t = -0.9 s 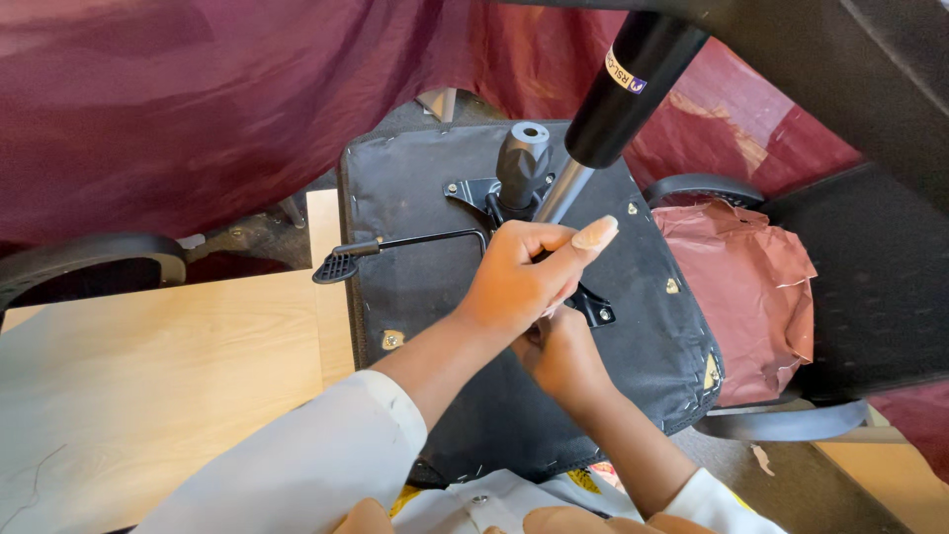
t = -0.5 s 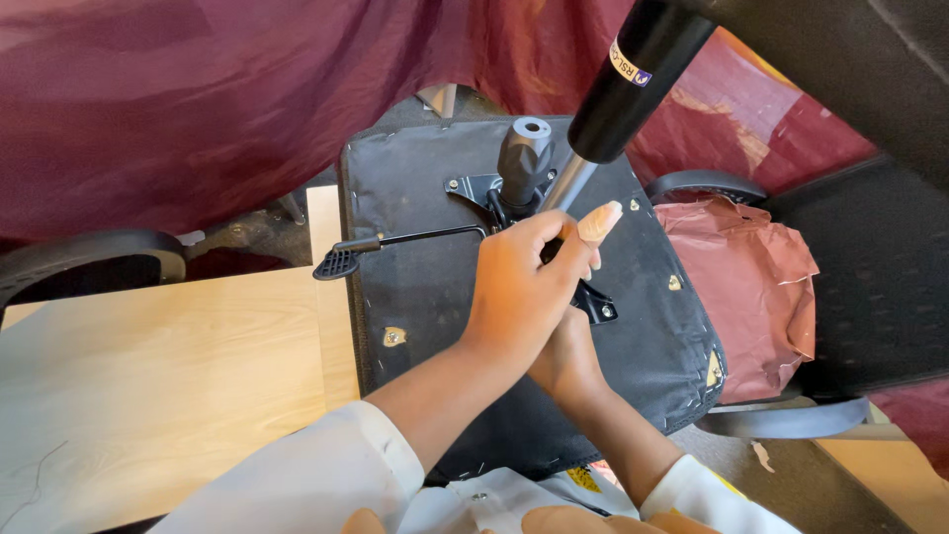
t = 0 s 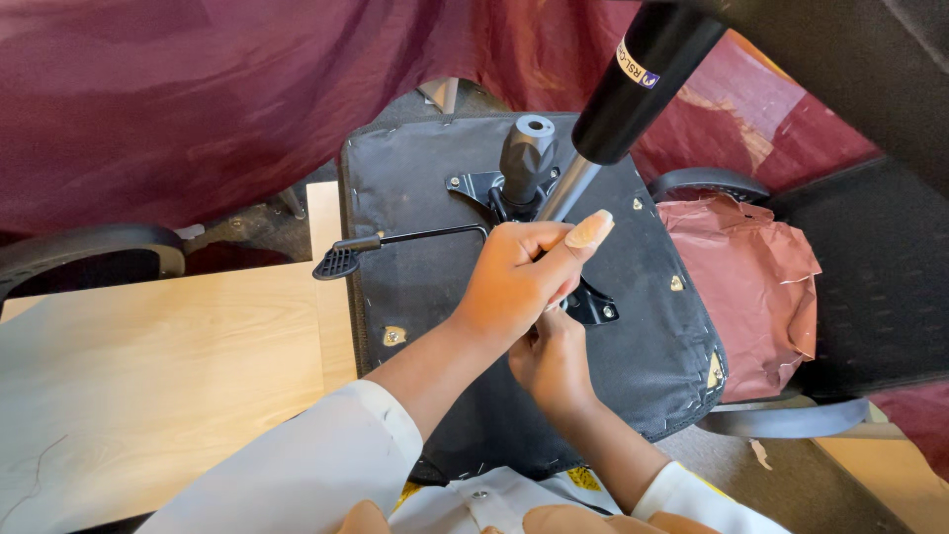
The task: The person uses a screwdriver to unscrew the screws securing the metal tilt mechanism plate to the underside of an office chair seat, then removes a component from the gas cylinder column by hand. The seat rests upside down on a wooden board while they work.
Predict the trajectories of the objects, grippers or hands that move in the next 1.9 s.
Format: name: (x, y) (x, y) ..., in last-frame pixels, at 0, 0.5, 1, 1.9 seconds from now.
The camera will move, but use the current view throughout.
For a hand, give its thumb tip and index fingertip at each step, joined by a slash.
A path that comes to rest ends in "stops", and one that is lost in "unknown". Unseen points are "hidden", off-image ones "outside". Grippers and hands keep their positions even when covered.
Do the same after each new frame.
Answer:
black-handled screwdriver: (534, 332) (546, 249) (528, 261) (496, 285)
left hand: (597, 228)/(551, 287) (607, 216)/(564, 258) (643, 277)/(587, 321) (532, 206)/(507, 253)
right hand: (521, 324)/(519, 314) (505, 332)/(506, 313) (520, 327)/(520, 318) (478, 315)/(504, 302)

